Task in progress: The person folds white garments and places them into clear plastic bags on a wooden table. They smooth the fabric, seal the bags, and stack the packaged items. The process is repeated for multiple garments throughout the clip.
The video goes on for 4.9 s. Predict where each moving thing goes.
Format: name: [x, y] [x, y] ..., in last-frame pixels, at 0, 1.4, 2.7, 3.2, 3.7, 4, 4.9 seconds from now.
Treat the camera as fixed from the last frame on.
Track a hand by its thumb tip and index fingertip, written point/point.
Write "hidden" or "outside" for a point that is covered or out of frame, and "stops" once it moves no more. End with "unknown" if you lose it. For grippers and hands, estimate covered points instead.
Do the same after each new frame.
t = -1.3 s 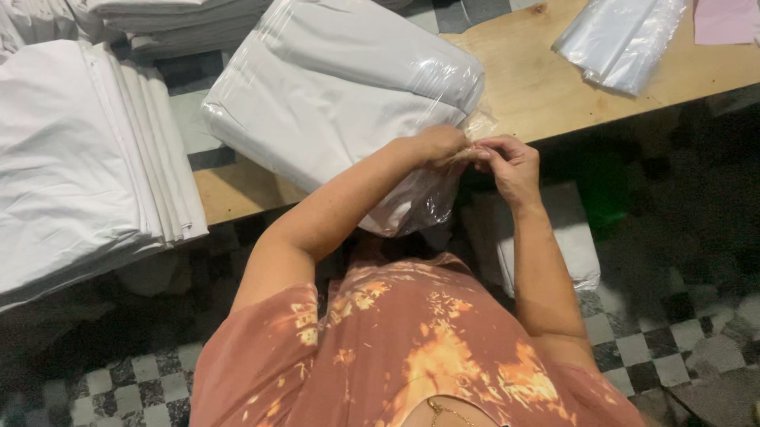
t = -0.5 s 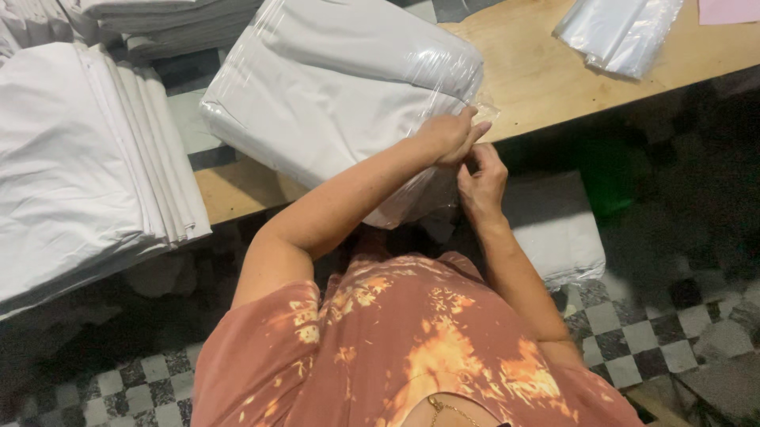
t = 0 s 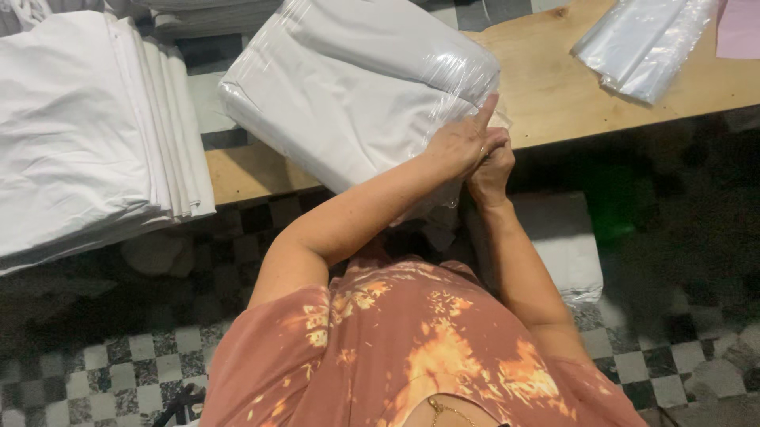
bagged bundle of white garments: [362, 93] [364, 86] [373, 92] [373, 91] [373, 95] [371, 89] [344, 131]
left hand: [501, 140]/[488, 95] [473, 142]/[468, 144] [468, 159]/[475, 142] [472, 150]/[472, 136] [468, 140]/[464, 133] [461, 140]/[453, 137] [317, 178]/[248, 172]
right hand: [463, 138]/[477, 134] [484, 151]/[490, 153] [488, 152]/[475, 147] [482, 150]/[482, 155] [477, 154]/[480, 155] [463, 165]/[465, 161] [399, 47]/[416, 32]

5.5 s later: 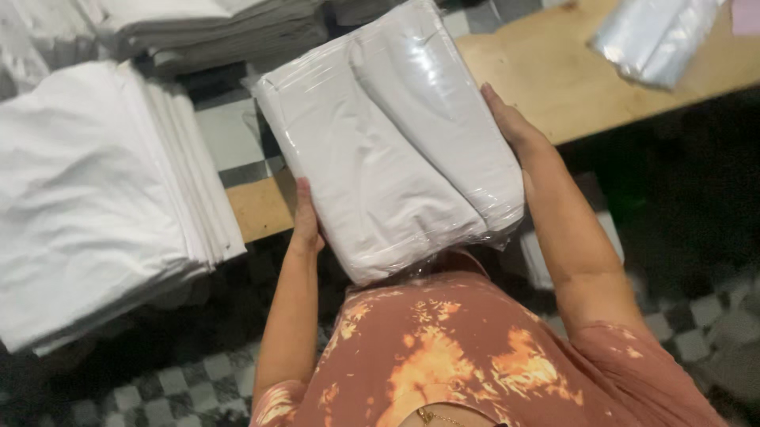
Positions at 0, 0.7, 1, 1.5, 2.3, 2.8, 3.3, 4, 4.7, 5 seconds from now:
bagged bundle of white garments: [389, 142] [534, 285] [515, 324] [483, 310] [440, 256] [454, 286] [454, 286] hidden hidden hidden
stack of folded white garments: [109, 202] [109, 202] [109, 202] [109, 202] [109, 202] [109, 202] [109, 202] [304, 166] [346, 169] [430, 131]
folded white garment: [85, 202] [85, 202] [85, 202] [85, 202] [85, 202] [85, 202] [85, 202] [297, 167] [345, 162] [429, 122]
left hand: [297, 181]/[327, 173] [475, 269]/[459, 240] [487, 286]/[466, 278] [430, 284]/[420, 295] [421, 294]/[411, 293] [428, 321]/[423, 316] [375, 275]/[373, 260] [180, 186]/[170, 179] [250, 209]/[274, 194] [317, 166]/[327, 150]
right hand: [483, 83]/[460, 104] [595, 336]/[559, 315] [563, 364]/[532, 352] [522, 305]/[497, 310] [448, 254]/[447, 254] [417, 329]/[410, 332] [467, 237]/[460, 230] [341, 107]/[366, 65] [417, 133]/[409, 132] [486, 97]/[473, 107]

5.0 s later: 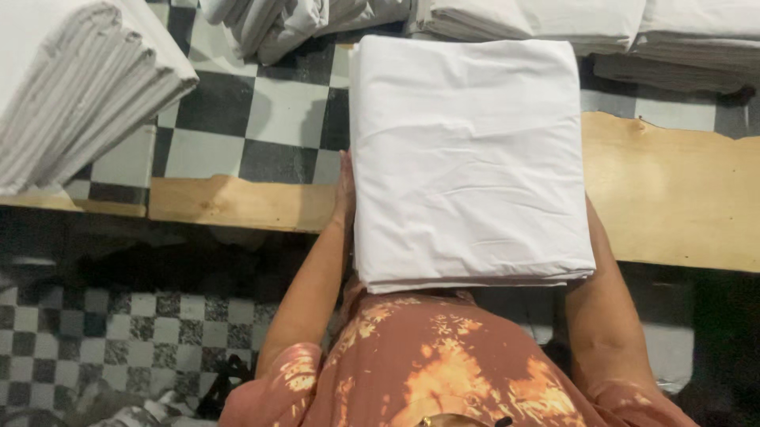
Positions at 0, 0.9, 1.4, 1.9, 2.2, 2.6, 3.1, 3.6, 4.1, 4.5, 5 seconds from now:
stack of folded white garments: [470, 166] [415, 158] stops
folded white garment: [473, 157] [483, 151] [437, 150] [423, 149] [470, 136] [331, 84] [413, 137] [414, 136] [416, 149] [412, 126] [412, 126]
left hand: [344, 149]/[364, 141] [386, 167]/[363, 136] [355, 171]/[333, 165] [352, 210]/[332, 159] [330, 199]/[370, 163] [240, 160]/[262, 127] [324, 146]/[306, 126] [317, 145]/[308, 126] [320, 144]/[322, 136] [364, 135]/[336, 89] [475, 197]/[473, 148]
right hand: [541, 157]/[525, 163] [557, 205]/[592, 193] [503, 210]/[545, 178] [422, 137]/[374, 117] [425, 90]/[429, 86] [438, 90]/[434, 80] [500, 131]/[509, 121] [501, 136]/[525, 117] [487, 159]/[514, 152] [438, 179]/[476, 124] outside

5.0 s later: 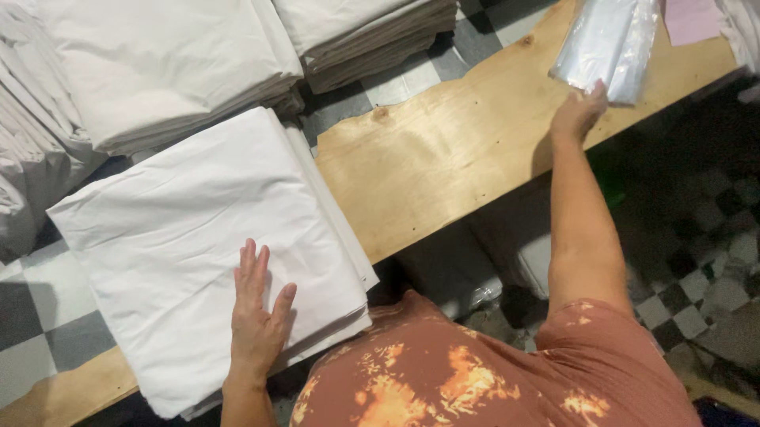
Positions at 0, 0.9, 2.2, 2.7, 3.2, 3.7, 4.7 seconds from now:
clear plastic bag: hidden [582, 51] [467, 132] [439, 100] [258, 121] [228, 202] [212, 218]
clear plastic bag: hidden hidden [514, 134] [516, 94] [564, 43] [522, 58] [274, 146]
left hand: [294, 285]/[264, 246] [475, 181]/[483, 128] [425, 83]/[407, 80] [401, 133]/[401, 130] [57, 178]/[58, 176] [130, 322]/[105, 319] [165, 340]/[133, 342]
right hand: [575, 89]/[604, 74] [584, 64]/[596, 66] [567, 202]/[560, 209] [461, 152]/[487, 135] [560, 1]/outside unknown

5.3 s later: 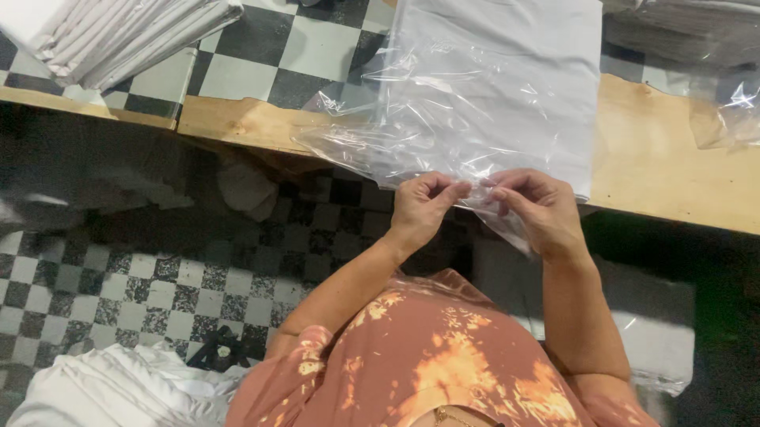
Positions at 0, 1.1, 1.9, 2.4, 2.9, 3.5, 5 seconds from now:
clear plastic bag: [427, 136] [369, 184] [248, 202] [369, 86] outside outside outside
left hand: [462, 185]/[462, 189] [214, 215]/[214, 205] [186, 259]/[139, 213] [234, 40]/[241, 14] outside [412, 34]/[424, 44] [403, 92]/[400, 97]
right hand: [501, 187]/[504, 188] [366, 176]/[359, 167] [328, 121]/[308, 104] unknown

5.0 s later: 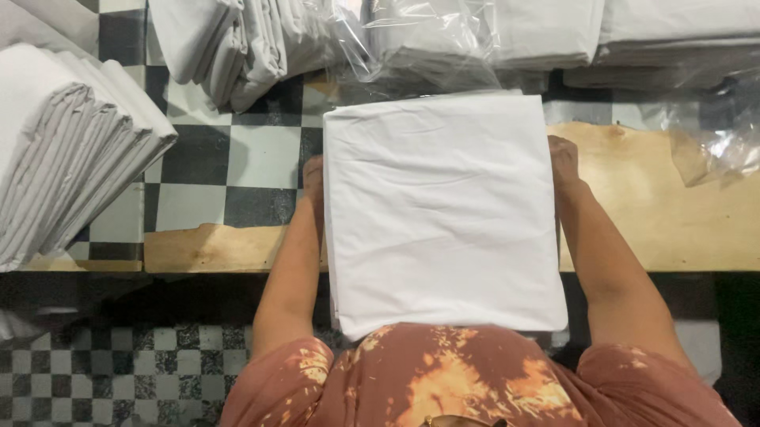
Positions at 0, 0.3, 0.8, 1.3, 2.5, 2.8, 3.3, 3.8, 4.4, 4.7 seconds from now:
clear plastic bag: [416, 50] [407, 53] [407, 50] [405, 46] [409, 61] [414, 58] [397, 50] [375, 47] [366, 48] [354, 48]
left hand: [341, 166]/[341, 170] [318, 183]/[327, 188] [310, 124]/[319, 124] [323, 118]/[333, 125] [350, 146]/[332, 151] [376, 121]/[370, 122] [424, 85]/[419, 78] [402, 105]/[398, 104] [408, 91]/[406, 84] [415, 88]/[406, 78]
right hand: [528, 150]/[529, 156] [511, 171]/[518, 173] [448, 112]/[445, 76] [335, 148]/[332, 105] [358, 170]/[359, 132] [395, 165]/[404, 121] [454, 134]/[463, 97] [434, 139]/[440, 102] [448, 117]/[466, 92] [442, 113]/[439, 103]

